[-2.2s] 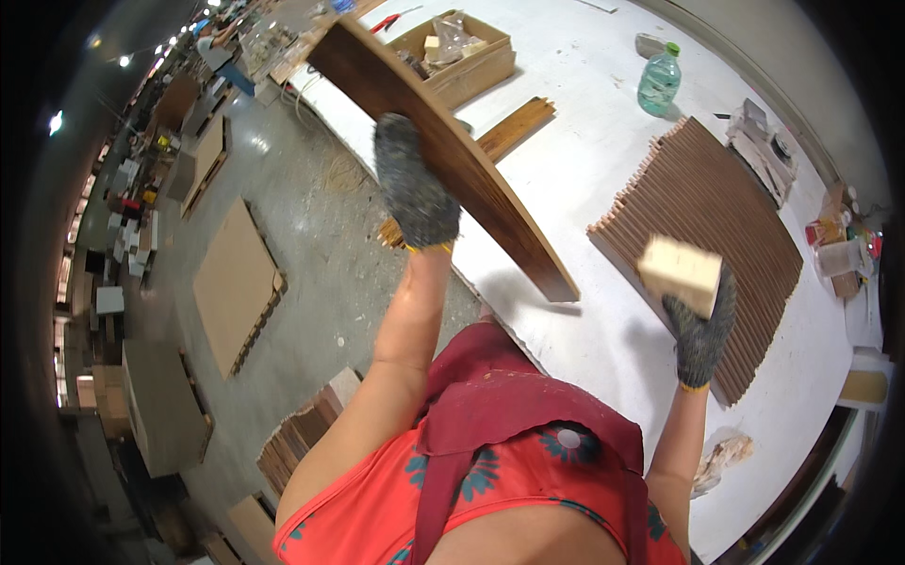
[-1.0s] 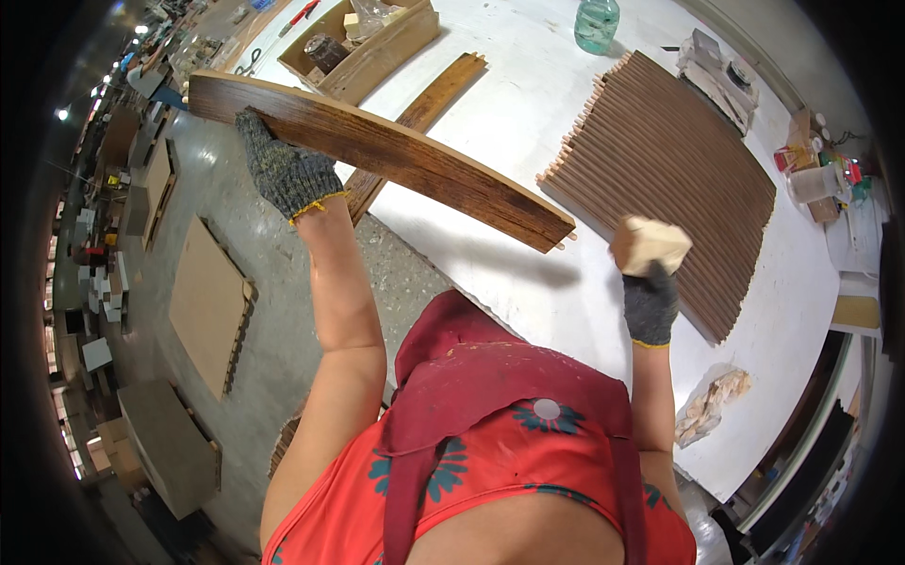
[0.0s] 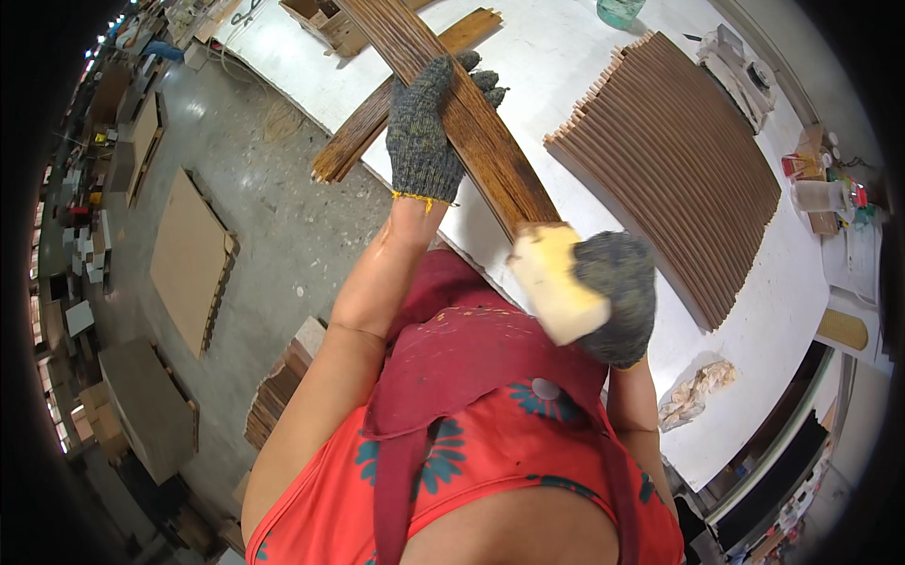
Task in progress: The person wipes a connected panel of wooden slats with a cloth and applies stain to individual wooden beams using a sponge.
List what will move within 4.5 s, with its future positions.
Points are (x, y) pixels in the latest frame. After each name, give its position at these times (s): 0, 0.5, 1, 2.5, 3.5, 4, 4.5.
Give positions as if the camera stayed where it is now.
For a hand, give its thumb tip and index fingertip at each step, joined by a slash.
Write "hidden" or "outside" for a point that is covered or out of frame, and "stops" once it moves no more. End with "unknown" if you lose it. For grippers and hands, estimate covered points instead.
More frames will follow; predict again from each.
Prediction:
yellow sponge: (557, 282) (612, 238) (633, 245) (575, 262) (605, 268) (603, 274) (607, 275)
brown wooden slat with dowels: (452, 99) (457, 114) (463, 117) (475, 123) (406, 95) (405, 72) (415, 75)
left hand: (440, 71)/(450, 60) (441, 70)/(462, 63) (438, 65)/(463, 58) (441, 75)/(465, 63) (398, 119)/(396, 120) (392, 93)/(382, 76) (394, 115)/(378, 78)
right hand: (565, 299)/(576, 261) (611, 261)/(624, 234) (593, 270)/(639, 240) (579, 274)/(597, 231) (599, 284)/(614, 261) (603, 291)/(613, 266) (608, 291)/(615, 265)

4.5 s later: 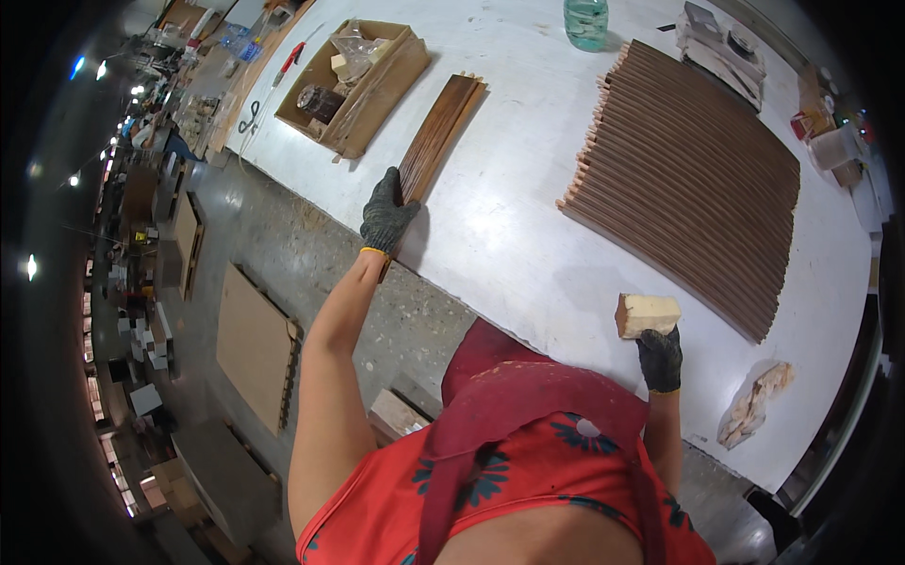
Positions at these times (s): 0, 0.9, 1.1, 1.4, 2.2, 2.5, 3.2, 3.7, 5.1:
yellow sponge: (648, 315) (745, 351) (745, 359) (741, 367) (750, 306) (738, 311) (755, 217) (733, 294) (748, 338)
brown wooden slat with dowels: (421, 162) (432, 178) stops
brown wooden slat with dowels: (662, 268) (662, 268) (655, 283) (651, 300) (627, 209) (612, 211) (596, 266) (603, 326) (575, 325)
left hand: (414, 204)/(389, 171) (566, 236)/(551, 187) (550, 256)/(545, 208) (539, 298)/(567, 253) (592, 245)/(618, 186) (583, 249)/(602, 188) (571, 298)/(599, 235) (563, 346)/(604, 301) (544, 327)/(600, 295)
right hand: (651, 332)/(654, 302) (741, 367)/(754, 350) (739, 373)/(751, 354) (747, 377)/(747, 347) (709, 306)/(762, 284) (692, 312)/(741, 285) (723, 244)/(789, 219) (740, 222)/(738, 166) (742, 376)/(733, 324)

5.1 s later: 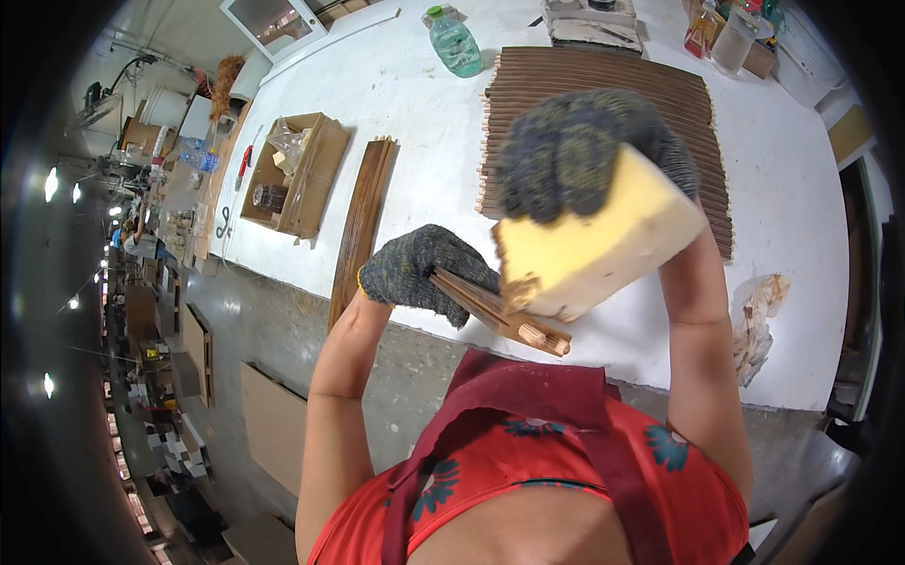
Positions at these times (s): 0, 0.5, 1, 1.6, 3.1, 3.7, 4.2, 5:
yellow sponge: (597, 243) (626, 279) (554, 71) (428, 224) (523, 247) (552, 230) (606, 217) (584, 224)
brown wooden slat with dowels: (492, 311) (469, 292) (364, 168) (316, 220) (305, 250) (309, 236) (340, 219) (377, 225)
left hand: (459, 319)/(496, 275) (447, 287)/(462, 219) (377, 197)/(380, 146) (300, 231)/(289, 215) (225, 260)/(245, 228) (231, 246)/(242, 204) (346, 213)/(344, 190) (370, 208)/(376, 186)
right hand: (612, 282)/(571, 238) (637, 293)/(601, 249) (509, 138)/(561, 26) (410, 249)/(408, 213) (500, 282)/(508, 230) (552, 253)/(514, 230) (560, 264)/(574, 221) (558, 253)/(545, 235)

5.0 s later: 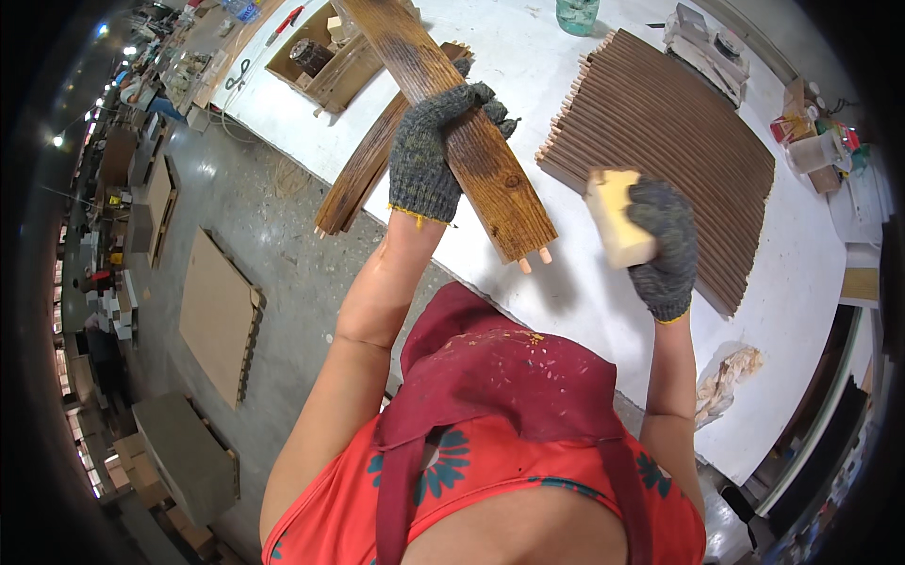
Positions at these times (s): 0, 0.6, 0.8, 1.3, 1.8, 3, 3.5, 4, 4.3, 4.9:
yellow sponge: (619, 218) (625, 247) (600, 255) (535, 294) (654, 280) (648, 276) (615, 291) stops
brown wooden slat with dowels: (452, 120) (471, 133) (482, 139) (482, 125) (475, 143) (470, 179) (460, 220) (468, 188) (469, 187) (471, 181)
stained white cloth: (725, 383) (725, 383) (725, 383) (725, 383) (725, 383) (725, 383) (725, 383) (732, 376) (731, 382) (430, 282)
left hand: (460, 98)/(469, 81) (448, 69)/(470, 65) (459, 76)/(478, 70) (453, 75)/(471, 62) (462, 103)/(477, 97) (439, 176)/(492, 177) (438, 207)/(478, 220) (464, 196)/(461, 189) (459, 198)/(453, 167) (463, 195)/(461, 161)
right hand: (622, 236)/(628, 214) (604, 253)/(641, 225) (584, 258)/(614, 233) (542, 319)/(543, 296) (635, 304)/(656, 275) (665, 285)/(659, 258) (626, 295)/(645, 271) (720, 359)/(741, 352) (720, 386)/(735, 388) (474, 267)/(468, 241)

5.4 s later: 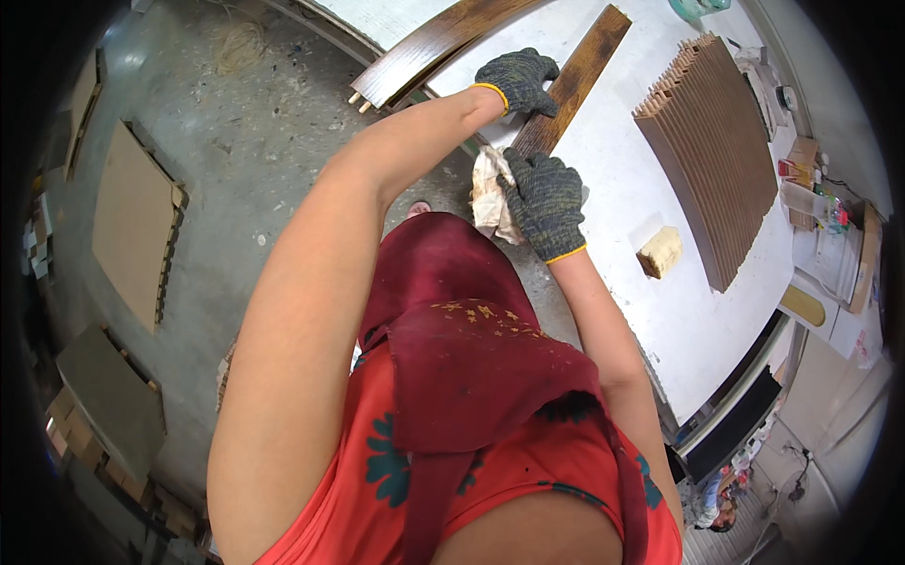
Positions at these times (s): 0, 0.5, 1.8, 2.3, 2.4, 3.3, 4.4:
yellow sponge: (659, 251) (659, 251) (659, 251) (659, 251) (659, 251) (659, 251) (641, 242)
brown wooden slat with dowels: (563, 99) (558, 110) (565, 96) outside outside (477, 5) outside
stained white cloth: (495, 195) (488, 260) (687, 304) (689, 305) (688, 306) (688, 308) (694, 336)
left hand: (551, 109)/(551, 71) (552, 109)/(550, 70) (560, 124)/(553, 58) (475, 25)/outside (471, 19)/outside (463, 19)/outside (629, 137)/(668, 115)
right hand: (509, 180)/(512, 153) (504, 247)/(498, 229) (670, 303)/(688, 307) (666, 304)/(684, 307) (665, 304)/(683, 308) (668, 309)/(684, 312) (635, 244)/(659, 240)

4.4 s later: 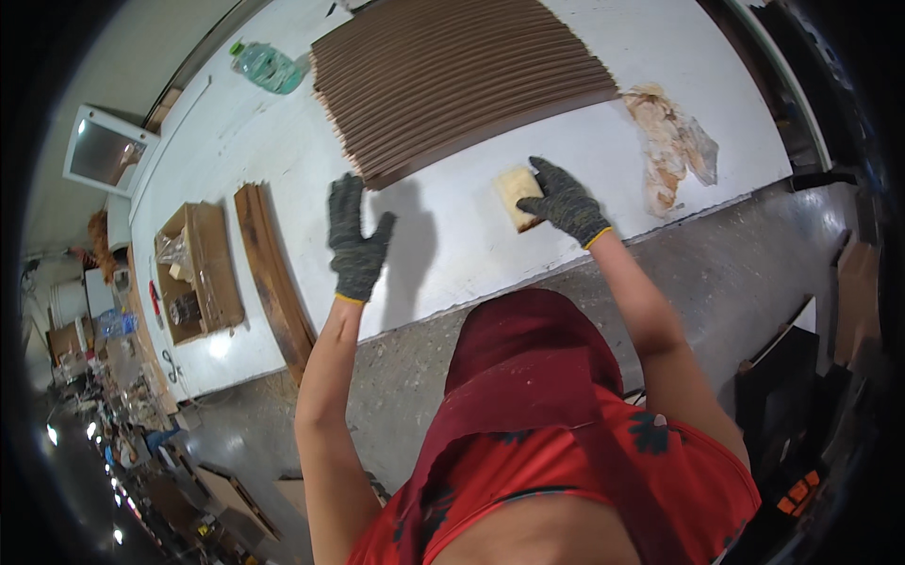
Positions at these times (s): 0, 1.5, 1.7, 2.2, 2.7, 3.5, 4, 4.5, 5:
yellow sponge: (519, 198) (596, 225) (600, 212) (456, 166) (273, 169) (116, 416) (91, 297) (142, 423) (226, 343)
brown wooden slat with dowels: (489, 130) (515, 138) (520, 149) (401, 135) (252, 228) (263, 240) (307, 316) (323, 320) (336, 343)
left hand: (385, 216)/(357, 180) (502, 159)/(492, 144) (479, 200)/(465, 182) (390, 262)/(362, 228) (290, 278)/(258, 249) (300, 287)/(267, 269) (347, 381)/(307, 309) (354, 372)/(309, 298) (323, 411)/(284, 319)
right hand: (521, 204)/(532, 162) (614, 223)/(583, 191) (622, 221)/(591, 193) (518, 189)/(433, 125) (349, 238)/(350, 97) (180, 363)/(68, 374) (122, 302)/(103, 161) (194, 472)/(79, 301) (279, 389)/(156, 204)

